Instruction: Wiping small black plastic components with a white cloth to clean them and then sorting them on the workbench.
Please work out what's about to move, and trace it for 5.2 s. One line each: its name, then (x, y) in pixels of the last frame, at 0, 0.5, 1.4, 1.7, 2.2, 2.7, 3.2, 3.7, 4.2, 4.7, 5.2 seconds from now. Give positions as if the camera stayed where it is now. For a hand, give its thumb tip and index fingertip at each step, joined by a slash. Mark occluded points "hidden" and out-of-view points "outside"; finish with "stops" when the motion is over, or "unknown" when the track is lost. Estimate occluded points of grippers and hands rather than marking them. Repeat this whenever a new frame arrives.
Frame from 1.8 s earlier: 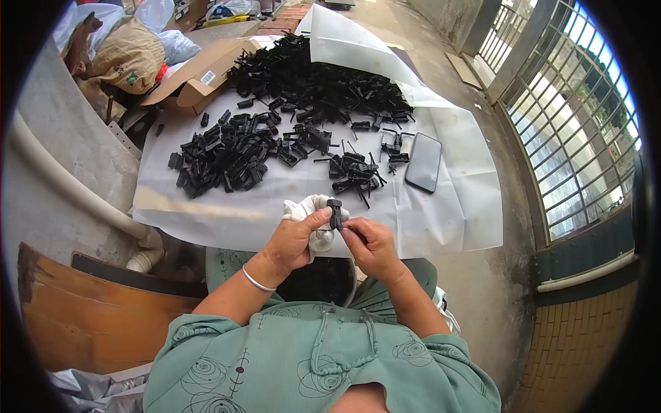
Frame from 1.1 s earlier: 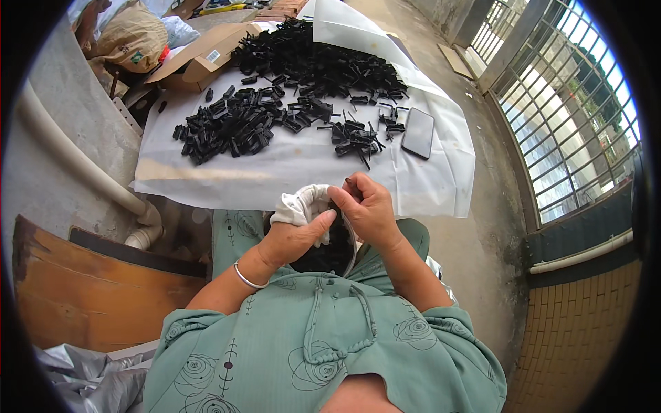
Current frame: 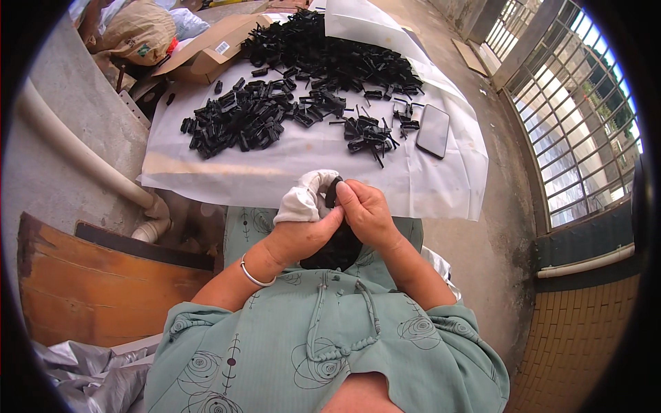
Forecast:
small trimming knife: hidden (347, 198) hidden hidden hidden hidden (381, 165) (348, 177) (354, 167) (351, 172) (348, 178)
black plastic component: (333, 192) (324, 193) (334, 190) (336, 176) hidden hidden hidden hidden hidden hidden hidden
black plastic component: hidden hidden hidden hidden hidden (363, 148) (350, 160) (344, 157) (338, 172) (335, 173) (323, 166)
left hand: (338, 204)/(335, 181) (326, 199)/(335, 182) (334, 199)/(342, 189) (334, 183)/(343, 168) (341, 158)/(348, 135) (338, 167)/(347, 147) (337, 159)/(342, 153) (332, 150)/(336, 146) (338, 181)/(344, 169) (332, 181)/(336, 168) (331, 169)/(326, 153)
right hand: (338, 188)/(339, 202) (339, 201)/(339, 192) (340, 195)/(344, 209) (340, 182)/(345, 191) (385, 163)/(391, 165) (378, 167)/(384, 168) (372, 156)/(376, 158) (342, 182)/(349, 179) (343, 167)/(349, 178) (339, 176)/(336, 193) (335, 172)/(333, 180)

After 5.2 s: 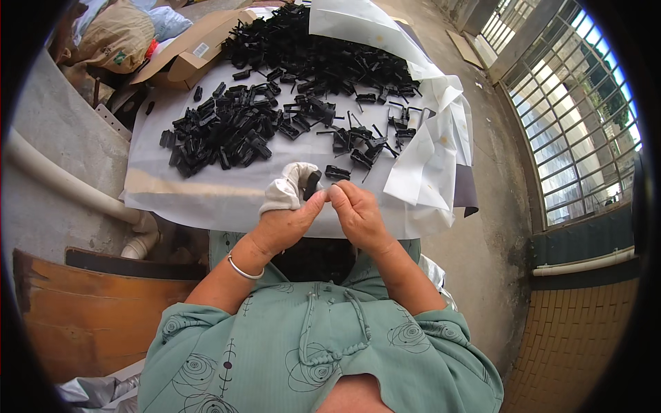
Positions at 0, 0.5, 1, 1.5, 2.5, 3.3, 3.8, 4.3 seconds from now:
small trimming knife: (339, 197) (336, 202) (322, 207) (321, 212) (317, 224) (349, 188) (345, 191) (341, 194)
black plastic component: (338, 173) (338, 173) (338, 173) (338, 173) (325, 191) (330, 198) (322, 196) (307, 182)
left hand: (321, 189)/(315, 170) (309, 188)/(316, 169) (313, 206)/(323, 192) (310, 193)/(316, 168) (326, 186)/(313, 187) (331, 208)/(331, 190) (325, 207)/(324, 188) (314, 189)/(315, 171)
right hand: (326, 191)/(323, 198) (329, 207)/(332, 201) (327, 204)/(329, 212) (323, 198)/(326, 205) (324, 222)/(326, 211) (338, 188)/(344, 190) (329, 194)/(334, 209) (338, 199)/(341, 194)

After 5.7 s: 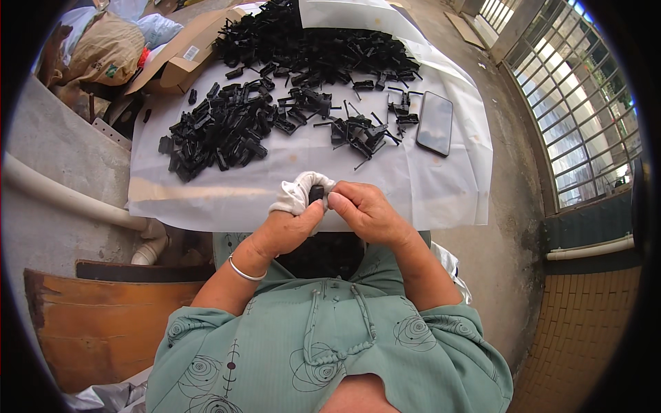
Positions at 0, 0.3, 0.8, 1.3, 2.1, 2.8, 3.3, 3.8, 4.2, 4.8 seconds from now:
small trimming knife: hidden hidden hidden hidden (331, 168) (336, 156) (345, 158) (353, 159) hidden hidden
black plastic component: (362, 149) (362, 149) (352, 158) (354, 172) (333, 171) (333, 163) (333, 157) (345, 162) (336, 160) (330, 163)
left hand: (321, 205)/(332, 190) (317, 202)/(323, 186) (303, 170)/(301, 144) (334, 175)/(340, 169) (320, 181)/(323, 173) (323, 163)/(323, 156) (307, 162)/(311, 150) (340, 173)/(338, 158) (334, 169)/(335, 149) (326, 174)/(327, 156)
right hand: (329, 198)/(334, 205) (319, 193)/(327, 199) (365, 165)/(368, 160) (338, 196)/(338, 189) (336, 171)/(332, 160) (325, 161)/(332, 157) (319, 194)/(320, 185) (342, 161)/(350, 165) (339, 163)/(345, 175) (331, 165)/(335, 179)

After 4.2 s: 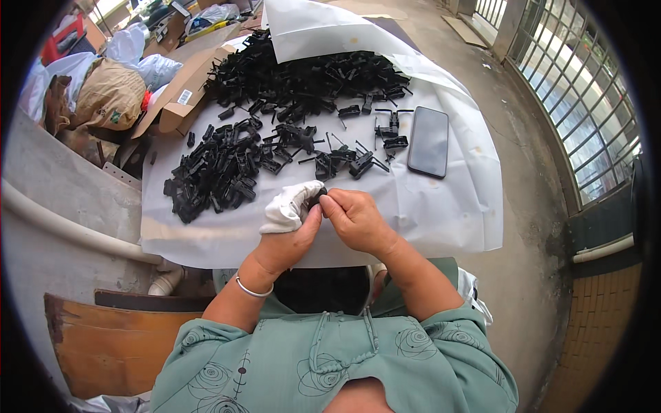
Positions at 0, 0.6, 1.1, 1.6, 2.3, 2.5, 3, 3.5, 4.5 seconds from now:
small trimming knife: hidden hidden hidden hidden (327, 212) (330, 205) hidden hidden (334, 188)
black plastic component: (316, 198) (313, 201) (313, 199) (310, 205) (296, 198) (306, 206) (308, 206) hidden hidden
black plastic component: (362, 164) (362, 164) (362, 164) (362, 164) (362, 164) (362, 164) (362, 164) (362, 164) (324, 183)
left hand: (319, 206)/(319, 186) (313, 211)/(314, 192) (314, 209)/(313, 191) (317, 214)/(315, 199) (296, 204)/(303, 182) (308, 216)/(317, 194) (311, 217)/(317, 199) (256, 178)/(241, 144) (324, 202)/(318, 174)
right hand: (323, 200)/(331, 211) (316, 202)/(324, 215) (317, 202)/(323, 213) (316, 202)/(324, 209) (320, 219)/(320, 213) (317, 211)/(324, 214) (317, 210)/(328, 222) (377, 162)/(387, 163) (331, 198)/(333, 186)

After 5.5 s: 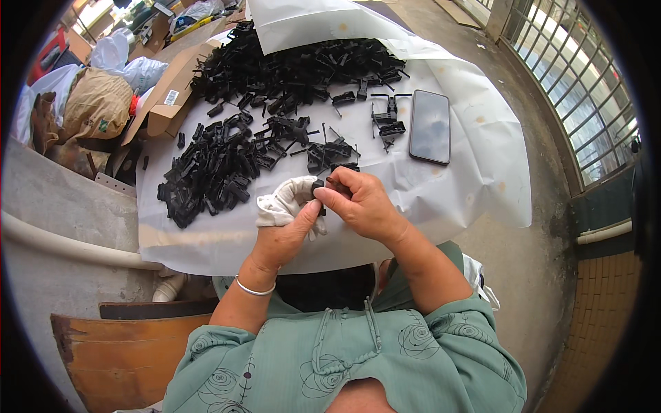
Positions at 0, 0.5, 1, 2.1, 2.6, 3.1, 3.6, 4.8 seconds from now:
small trimming knife: (336, 186) (331, 189) (326, 193) hidden (352, 195) (357, 176) (361, 157) hidden
black plastic component: (318, 193) (311, 192) (294, 187) hidden hidden hidden hidden hidden
black plastic component: (346, 167) (346, 167) (346, 167) (345, 173) (328, 222) (310, 200) (273, 202) (297, 210)
left hand: (316, 202)/(317, 184) (314, 202)/(311, 180) (297, 190)/(297, 165) (269, 182)/(253, 144) (320, 233)/(328, 213) (303, 197)/(301, 194) (265, 193)/(263, 190) (300, 221)/(295, 199)
right hand: (324, 188)/(334, 194) (318, 193)/(325, 205) (327, 198)/(327, 192) (363, 174)/(371, 177) (345, 203)/(353, 203) (390, 152)/(396, 144) (361, 161)/(362, 160) (300, 213)/(307, 222)

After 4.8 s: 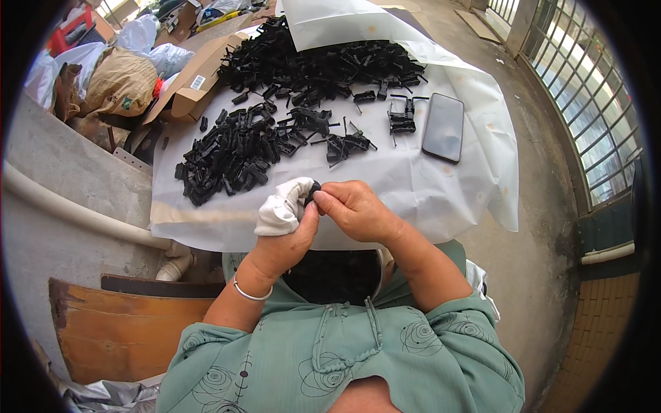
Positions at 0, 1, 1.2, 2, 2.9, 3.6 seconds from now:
black plastic component: hidden hidden hidden (352, 151) (332, 179) (303, 172)
left hand: (315, 205)/(312, 184) (313, 203)/(320, 186) (315, 205)/(323, 191) (301, 175)/(309, 146) (329, 190)/(331, 174) (312, 177)/(308, 159)
right hand: (315, 197)/(321, 207) (324, 195)/(331, 199) (321, 197)/(329, 206) (360, 162)/(362, 147) (337, 182)/(350, 190) (336, 191)/(337, 189)

